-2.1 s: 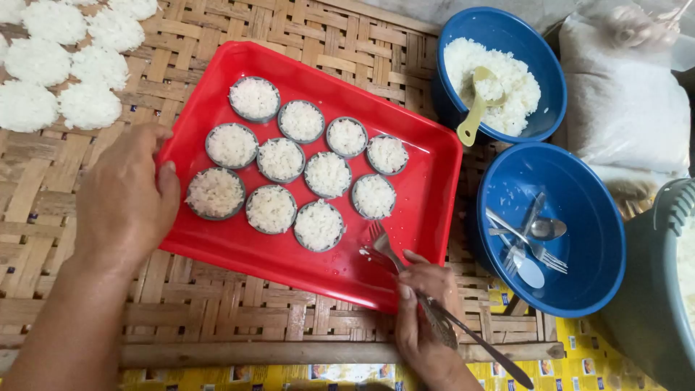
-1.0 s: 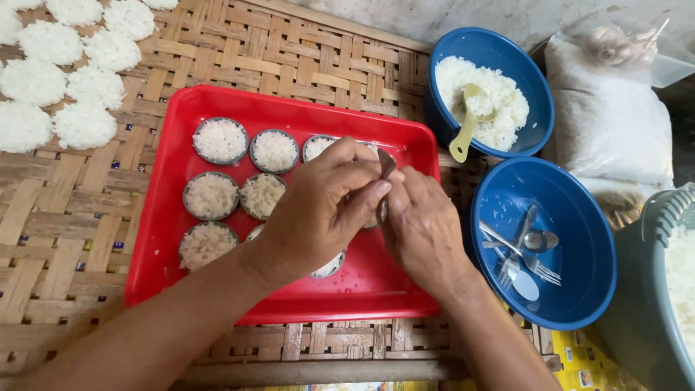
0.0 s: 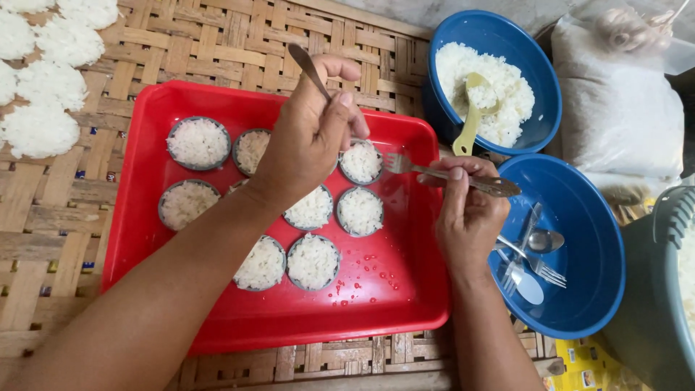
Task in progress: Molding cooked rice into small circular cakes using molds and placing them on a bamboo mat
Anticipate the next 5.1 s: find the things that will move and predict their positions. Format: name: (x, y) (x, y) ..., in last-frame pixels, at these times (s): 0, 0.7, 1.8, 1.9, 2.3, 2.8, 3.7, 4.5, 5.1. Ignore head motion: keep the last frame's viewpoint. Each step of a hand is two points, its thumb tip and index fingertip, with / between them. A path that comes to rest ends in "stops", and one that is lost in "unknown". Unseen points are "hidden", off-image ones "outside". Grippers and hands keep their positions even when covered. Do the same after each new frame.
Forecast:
plain metal fork: (328, 98) (352, 123) (344, 117) (341, 113) (355, 125) (338, 115) (331, 107) (344, 115) (344, 116)
metal fork with ornate handle: (451, 176) (444, 171) (443, 175) (441, 176) (449, 179) (455, 180) (438, 177) (432, 175) (431, 174)
left hand: (348, 97)/(359, 76) (358, 130)/(372, 121) (350, 128)/(361, 123) (349, 125)/(360, 121) (363, 140)/(368, 129) (351, 129)/(356, 125) (345, 121)/(350, 122) (346, 130)/(355, 115) (347, 134)/(354, 118)
right hand: (458, 168)/(444, 169) (457, 164)/(435, 166) (453, 168)/(421, 184) (450, 168)/(418, 184) (463, 172)/(446, 172) (468, 172)/(459, 168) (448, 169)/(420, 183) (443, 170)/(432, 168) (441, 167)/(431, 165)

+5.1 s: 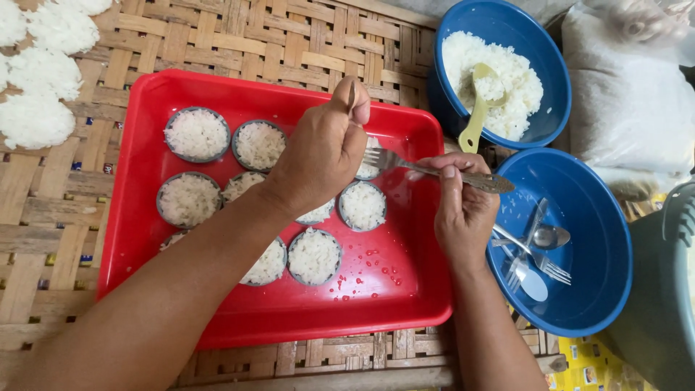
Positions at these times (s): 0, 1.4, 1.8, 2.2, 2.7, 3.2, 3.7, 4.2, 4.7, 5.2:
plain metal fork: (351, 111) (336, 107) (338, 107) (334, 106) (329, 102) (336, 106) (344, 115) (354, 121) (363, 133) (362, 127)
metal fork with ornate handle: (439, 172) (430, 169) (434, 167) (431, 171) (426, 171) (435, 169) (448, 166) (448, 169) (447, 173) (453, 178)
left hand: (353, 130)/(361, 113) (352, 110)/(356, 110) (348, 114)/(353, 114) (347, 109)/(348, 108) (338, 108)/(342, 105) (347, 114)/(353, 111) (348, 113)/(360, 118) (356, 121)/(365, 125) (368, 135)/(377, 136) (364, 131)/(377, 132)
right hand: (450, 165)/(439, 163) (431, 170)/(422, 170) (443, 166)/(434, 166) (438, 167)/(427, 171) (435, 170)/(425, 170) (441, 165)/(435, 168) (473, 162)/(443, 163) (472, 164)/(452, 157) (464, 164)/(441, 163) (463, 169)/(439, 168)

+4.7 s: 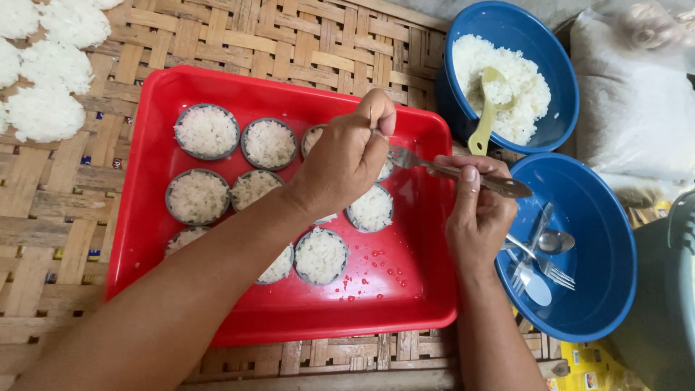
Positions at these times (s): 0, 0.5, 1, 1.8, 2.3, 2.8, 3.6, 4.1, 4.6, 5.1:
plain metal fork: (374, 130) (372, 125) (372, 122) (369, 117) (364, 105) (343, 95) (347, 93) (359, 103) (458, 203) (449, 267)
metal fork with ornate handle: (456, 173) (462, 177) (467, 186) (460, 179) (463, 179) (437, 166) (417, 168) (436, 174) (469, 282) (493, 364)
left hand: (378, 132)/(388, 134) (374, 128)/(388, 130) (371, 130)/(386, 129) (374, 130)/(375, 122) (371, 116)/(375, 109) (350, 103)/(357, 96) (357, 103)/(356, 97) (362, 114)/(371, 115) (439, 180)/(465, 107) (410, 284)/(452, 199)
right hand: (474, 164)/(451, 162) (473, 169)/(449, 168) (479, 178)/(458, 186) (471, 169)/(445, 177) (480, 171)/(468, 170) (461, 164)/(448, 158) (438, 165)/(430, 163) (485, 165)/(464, 164) (447, 215)/(451, 176) (455, 293)/(468, 299)

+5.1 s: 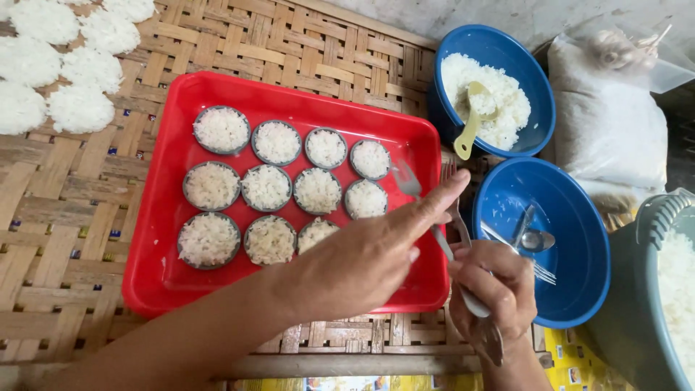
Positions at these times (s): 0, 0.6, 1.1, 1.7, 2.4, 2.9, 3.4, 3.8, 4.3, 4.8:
red plastic tray: (293, 199) (297, 205) (298, 206) (296, 202) (287, 210) (282, 223) stops
plain metal fork: (443, 241) (427, 267) (449, 280) (488, 352) (455, 343) stops
metal fork with ornate handle: (472, 266) (424, 287) (442, 312) (441, 342) outside stops
gray ring mold: (370, 159) (370, 159) (370, 159) (370, 159) (370, 159) (368, 181) (369, 181) (397, 182) (392, 102) hidden
left hand: (409, 252)/(445, 170) (189, 163)/(184, 98) (166, 164)/(171, 101) (163, 159)/(163, 105) (155, 167)/(157, 100) (149, 173)/(156, 106) (146, 173)/(156, 108) (147, 173)/(157, 106) (146, 174)/(157, 111) (147, 173)/(158, 112)
right hand: (448, 267)/(459, 269) (432, 315)/(423, 292) (444, 337)/(443, 323) (429, 366)/(416, 334) (408, 231)/(393, 204) (390, 206)/(351, 163) (385, 197)/(372, 156) (414, 168)/(400, 154) (419, 93)/(413, 92) (353, 141)/(338, 134)

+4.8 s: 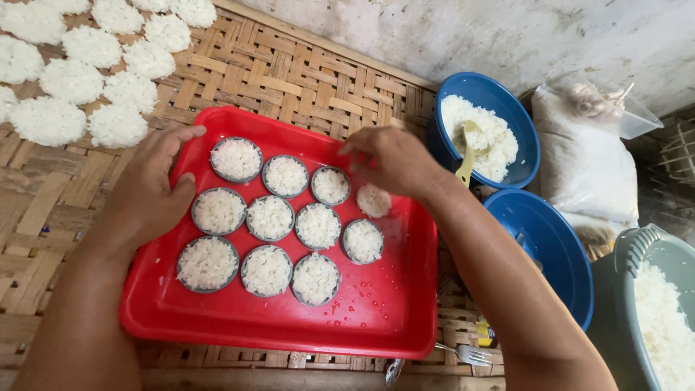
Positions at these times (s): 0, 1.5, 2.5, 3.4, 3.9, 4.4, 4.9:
gray ring mold: (330, 186) (389, 135) (378, 129) stops
gray ring mold: (363, 241) (363, 241) (360, 242) (390, 144) (385, 149) stops
left hand: (183, 184)/(199, 132) (179, 188)/(196, 133) (179, 188)/(195, 135) (177, 187)/(198, 147) (181, 191)/(204, 151) stops
right hand: (359, 163)/(345, 157) (403, 117)/(388, 118) (379, 256)/(364, 215) (396, 129)/(390, 129) (304, 181)/(274, 154) (305, 196)/(274, 155) (295, 186)/(286, 152)

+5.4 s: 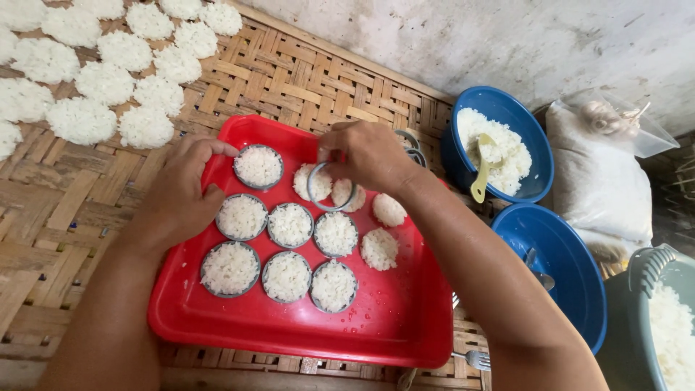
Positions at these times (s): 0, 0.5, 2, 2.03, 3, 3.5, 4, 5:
gray ring mold: (332, 186) (420, 144) (426, 169) stops
gray ring mold: (258, 167) (258, 167) (270, 180) (270, 179) (421, 139) (414, 142) (406, 147) (406, 147)
gray ring mold: (290, 225) (290, 225) (290, 225) (290, 225) (290, 225) (290, 225) (289, 238) (423, 149)
left hand: (211, 194)/(236, 157) (209, 194)/(234, 156) (211, 191)/(217, 131) (211, 191)/(216, 131) (211, 195)/(216, 132) (212, 199)/(216, 134) (210, 205)/(215, 144) (209, 203)/(215, 139)
right hand: (330, 172)/(329, 161) (419, 126)/(420, 127) (273, 178)/(260, 143) (273, 177)/(261, 145) (421, 117)/(421, 117) (367, 153)/(358, 140) (307, 260)/(275, 214) (427, 130)/(421, 134)

